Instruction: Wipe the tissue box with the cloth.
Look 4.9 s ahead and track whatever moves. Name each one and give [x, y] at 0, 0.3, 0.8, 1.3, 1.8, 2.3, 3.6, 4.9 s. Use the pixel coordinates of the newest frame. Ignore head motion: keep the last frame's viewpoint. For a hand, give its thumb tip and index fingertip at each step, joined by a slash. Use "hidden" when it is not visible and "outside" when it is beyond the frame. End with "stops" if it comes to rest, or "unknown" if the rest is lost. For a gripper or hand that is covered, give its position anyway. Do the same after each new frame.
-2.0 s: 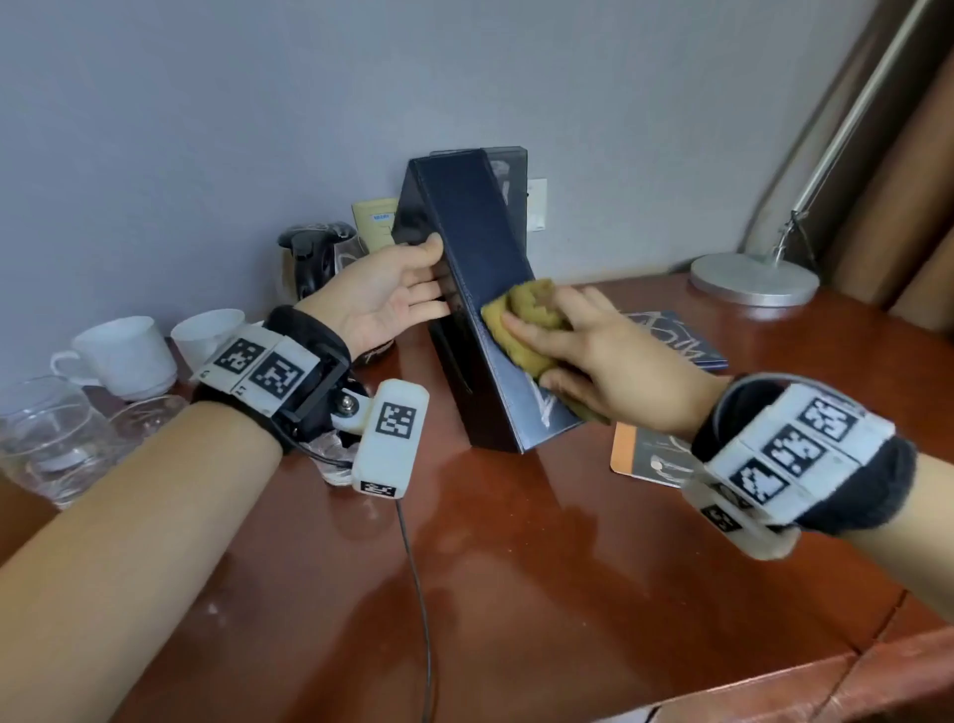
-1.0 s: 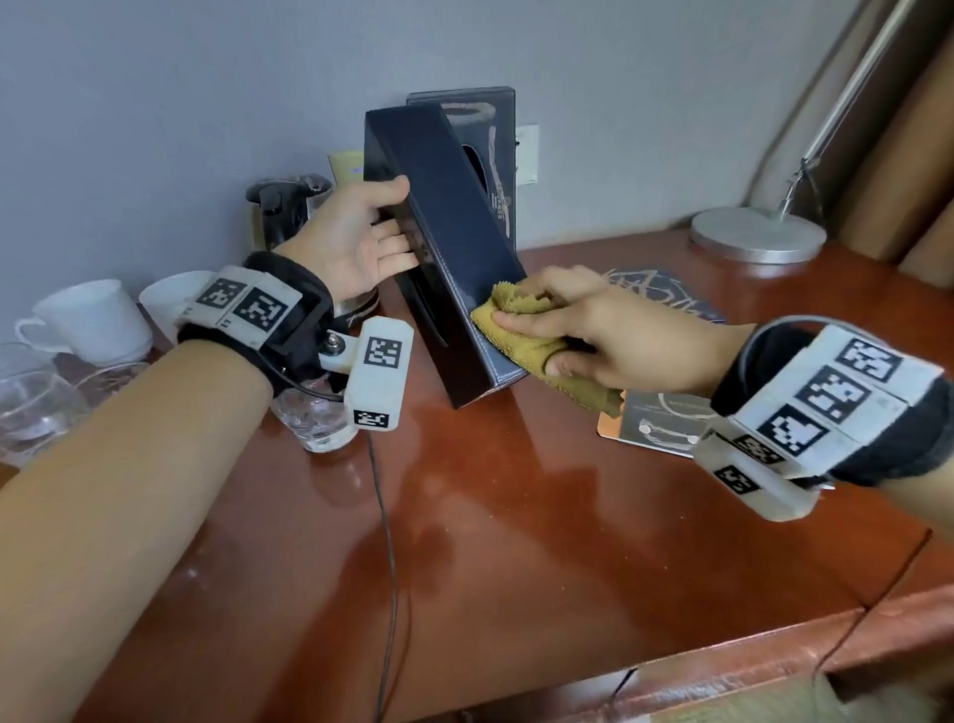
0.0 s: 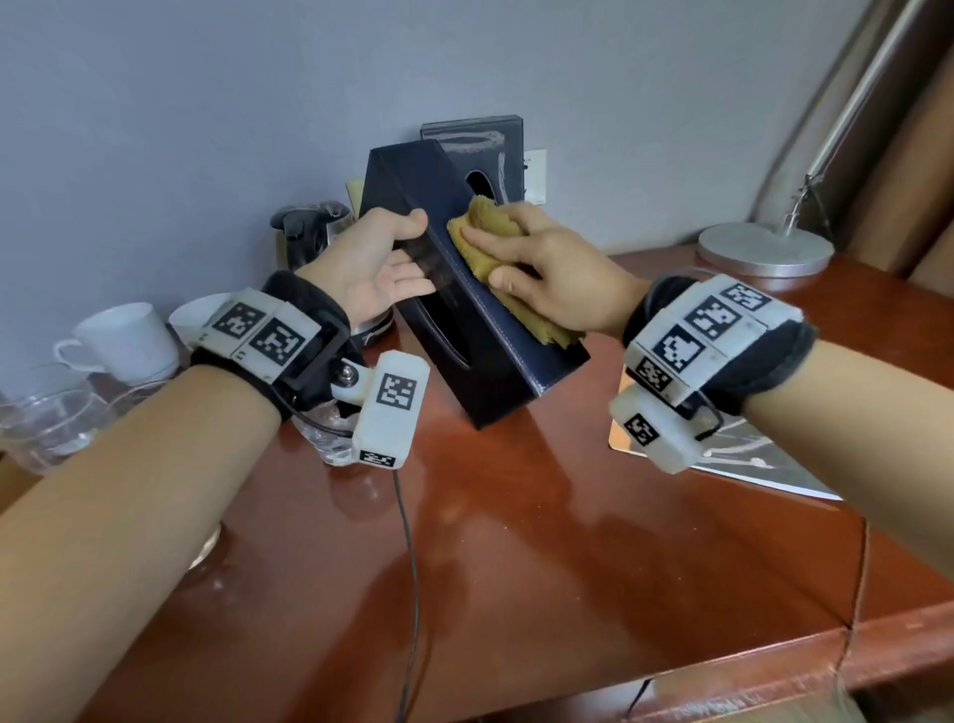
dark blue tissue box: [465, 283] [461, 294] [501, 358] [500, 356] [497, 332] [507, 252] [518, 240] [521, 265]
olive-yellow cloth: [495, 261] [548, 340] [553, 328] [587, 327] [560, 228] [506, 141] [498, 282] [535, 135]
left hand: [430, 219]/[435, 224] [431, 223]/[432, 229] [456, 285]/[440, 308] [484, 357]/[486, 363] [483, 277]/[495, 294] [461, 197]/[481, 234] [483, 199]/[504, 242] [489, 201]/[502, 258]
right hand: [491, 281]/[463, 225] [571, 348]/[511, 305] [539, 309]/[515, 279] [565, 324]/[550, 284] [537, 217]/[529, 160] [512, 202]/[495, 119] [513, 322]/[485, 273] [565, 173]/[547, 104]

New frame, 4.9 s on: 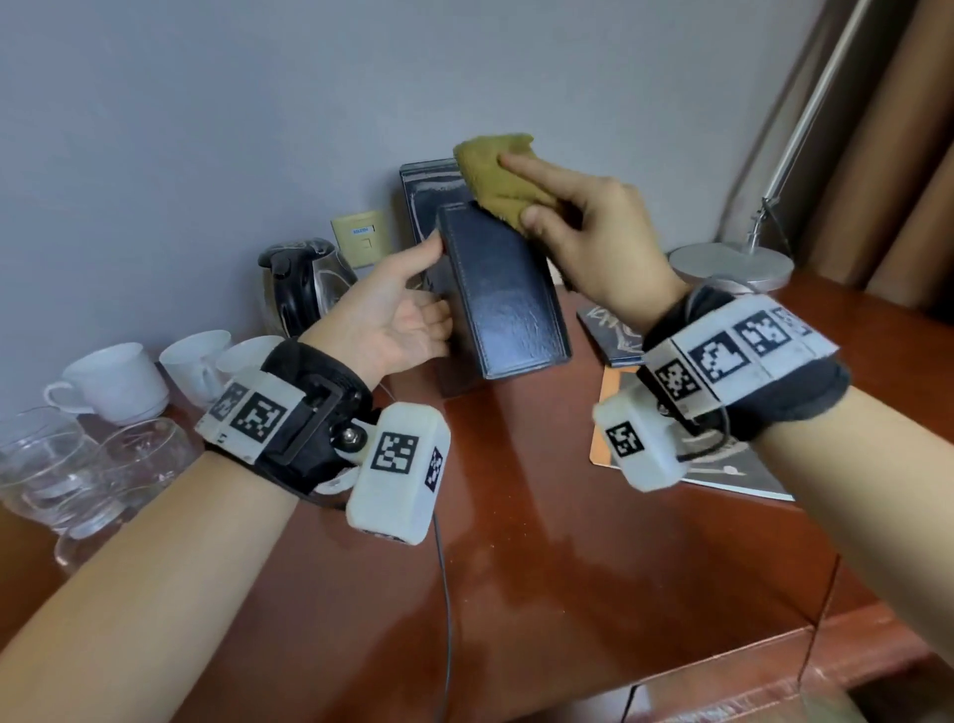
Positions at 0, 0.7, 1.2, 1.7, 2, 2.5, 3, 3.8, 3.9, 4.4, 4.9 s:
dark blue tissue box: [495, 294] [543, 257] [684, 230] [769, 267] [761, 273] [787, 252] [786, 287] [806, 304] [805, 295] [633, 245] [604, 268]
olive-yellow cloth: [499, 179] [757, 310] [845, 341] [907, 351] [931, 366] outside [938, 327] [936, 345] [928, 331] [753, 307] [711, 304]
left hand: [461, 238]/[477, 288] [520, 192]/[532, 234] [730, 166]/[685, 211] [810, 179]/[779, 222] [626, 201]/[611, 200] [669, 216]/[668, 254] [720, 255]/[722, 275] [746, 293]/[727, 310] [744, 283]/[724, 306] [571, 241]/[574, 253] [549, 259]/[549, 281]
right hand: [529, 211]/[508, 151] [756, 286]/[710, 239] [735, 270]/[767, 284] [864, 256]/[860, 318] [927, 269]/[892, 315] outside/[926, 288] [928, 275]/[929, 295] [903, 291]/[912, 326] [889, 280]/[903, 307] [704, 292]/[707, 296] [672, 282]/[691, 288]

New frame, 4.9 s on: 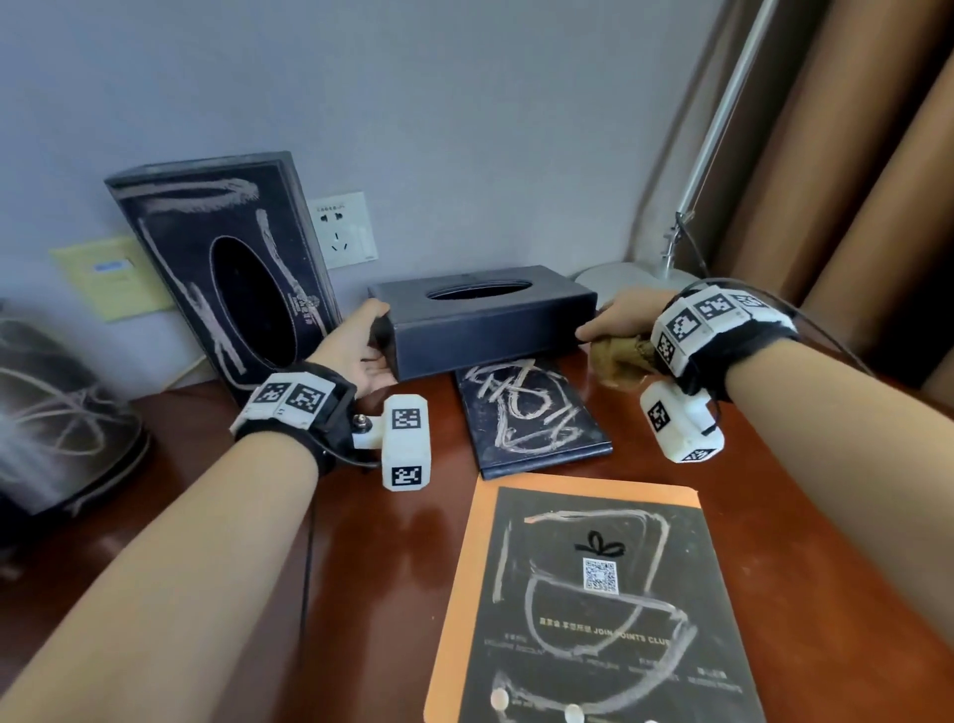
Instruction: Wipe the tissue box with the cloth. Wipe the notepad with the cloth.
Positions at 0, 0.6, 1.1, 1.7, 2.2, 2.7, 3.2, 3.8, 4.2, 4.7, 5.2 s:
dark blue tissue box: [481, 318] [481, 325] [483, 331] [483, 331] [483, 331] [466, 339] [469, 338] [406, 417] stops
olive-yellow cloth: [623, 361] [616, 359] [640, 424] [717, 482] [616, 556] [584, 375] [582, 375] [560, 413] [577, 569] [568, 541] [425, 558]
dark blue notepad holder: [528, 411] [528, 411] [526, 423] [569, 467] [434, 583] [434, 583] [434, 583] [434, 583] [438, 582] [416, 593] [363, 629]
left hand: [400, 311]/[402, 341] [409, 317]/[420, 335] [460, 423]/[454, 433] [484, 419]/[493, 425] [333, 597]/[330, 618] [411, 371]/[391, 354] [419, 368]/[395, 367] [365, 480]/[354, 472] [353, 552]/[359, 563] [344, 580]/[371, 536] [302, 610]/[312, 586]
right hand: [573, 333]/[598, 338] [572, 343]/[587, 336] [580, 407]/[601, 406] [633, 443]/[666, 468] [517, 523]/[550, 549] [540, 350]/[551, 308] [554, 351]/[573, 330] [491, 377]/[507, 360] [483, 528]/[505, 479] [531, 529]/[543, 458] [404, 572]/[380, 464]

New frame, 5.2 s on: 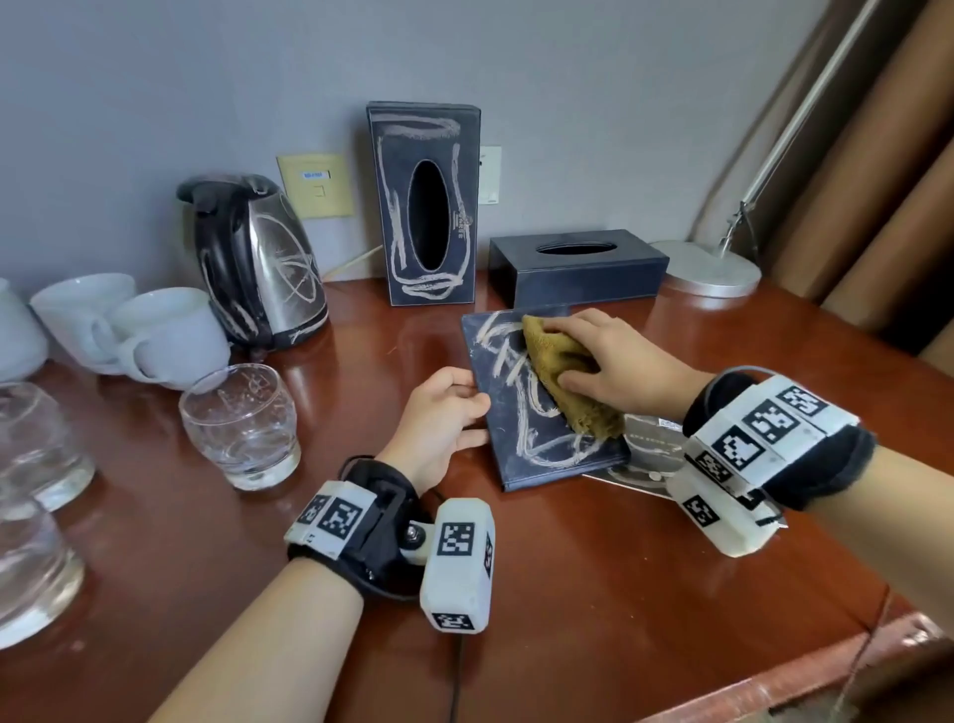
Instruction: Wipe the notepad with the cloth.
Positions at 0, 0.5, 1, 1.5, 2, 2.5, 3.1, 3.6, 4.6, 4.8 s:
olive-yellow cloth: [566, 376] [506, 333] [477, 257] [447, 282] [472, 243] [524, 231] [549, 236] [540, 292] [535, 250] [498, 377]
dark blue notepad holder: [540, 395] [526, 368] [507, 274] [493, 291] [517, 296] [519, 312] [522, 314] [503, 299] [499, 294] [473, 288]
left hand: [483, 397]/[490, 384] [479, 375]/[487, 358] [447, 294]/[457, 266] [446, 306]/[456, 289] [452, 309]/[464, 291] [453, 320]/[467, 299] [457, 322]/[469, 301] [439, 313]/[452, 293] [427, 316]/[446, 295] [413, 321]/[433, 298]
right hand: [555, 379]/[540, 317] [520, 375]/[501, 314] [496, 287]/[474, 228] [459, 298]/[434, 259] [481, 244]/[460, 207] [545, 245]/[519, 195] [585, 250]/[551, 199] [556, 304]/[528, 259] [550, 258]/[511, 222] [537, 391]/[482, 353]

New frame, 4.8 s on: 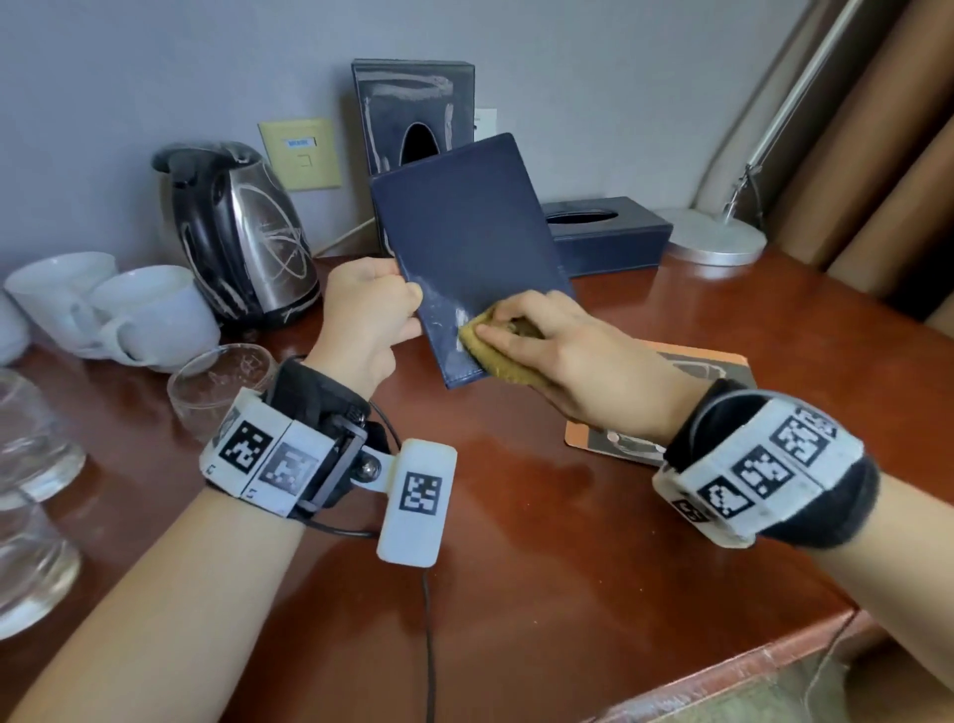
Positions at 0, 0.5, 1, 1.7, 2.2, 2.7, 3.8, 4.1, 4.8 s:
olive-yellow cloth: [499, 350] [465, 305] [468, 295] [480, 259] [545, 225] [463, 209] [443, 224] [481, 201] [437, 240]
dark blue notepad holder: [471, 256] [438, 212] [427, 203] [423, 241] [460, 192] [474, 155] [483, 175] [478, 199] [517, 238]
left hand: [409, 295]/[430, 269] [402, 285]/[408, 241] [406, 284]/[410, 243] [410, 255]/[424, 246] [359, 219]/[393, 212] [396, 231]/[425, 211] [417, 246]/[441, 225] [424, 237]/[451, 227] [423, 246]/[454, 245]
right hand: [540, 364]/[482, 326] [482, 314]/[447, 281] [496, 347]/[467, 268] [483, 252]/[481, 243] [573, 231]/[547, 200] [478, 241]/[470, 190] [460, 234]/[447, 202] [492, 209]/[473, 183] [436, 246]/[398, 238]

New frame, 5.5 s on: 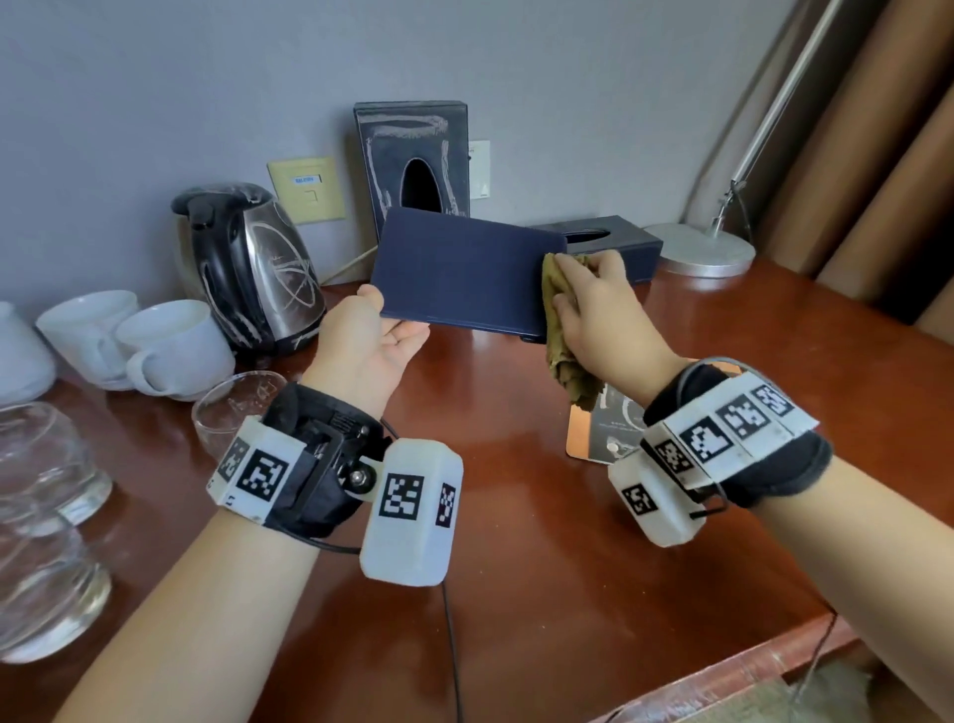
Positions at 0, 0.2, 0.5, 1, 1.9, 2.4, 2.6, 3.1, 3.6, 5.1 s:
olive-yellow cloth: [563, 331] [594, 297] [578, 282] [593, 303] [594, 331] [530, 143] [509, 168] [536, 201] [545, 315] [543, 289]
dark blue notepad holder: [468, 273] [452, 255] [443, 246] [465, 244] [450, 246] [464, 272] [475, 283] [449, 290] [426, 319] [401, 197]
left hand: [384, 301]/[387, 296] [365, 285]/[377, 274] [354, 265]/[365, 254] [348, 200]/[382, 265] [411, 260]/[420, 246] [429, 250]/[425, 265] [432, 255]/[446, 249] [402, 255]/[419, 262] [408, 262]/[422, 246] [416, 267]/[390, 208]
right hand: [561, 294]/[551, 266] [603, 264]/[578, 212] [555, 298]/[548, 216] [554, 233]/[552, 224] [549, 272]/[548, 303] [525, 152]/[528, 84] [494, 185]/[494, 118] [513, 207]/[489, 171] [486, 264]/[505, 276] [533, 254]/[523, 211]

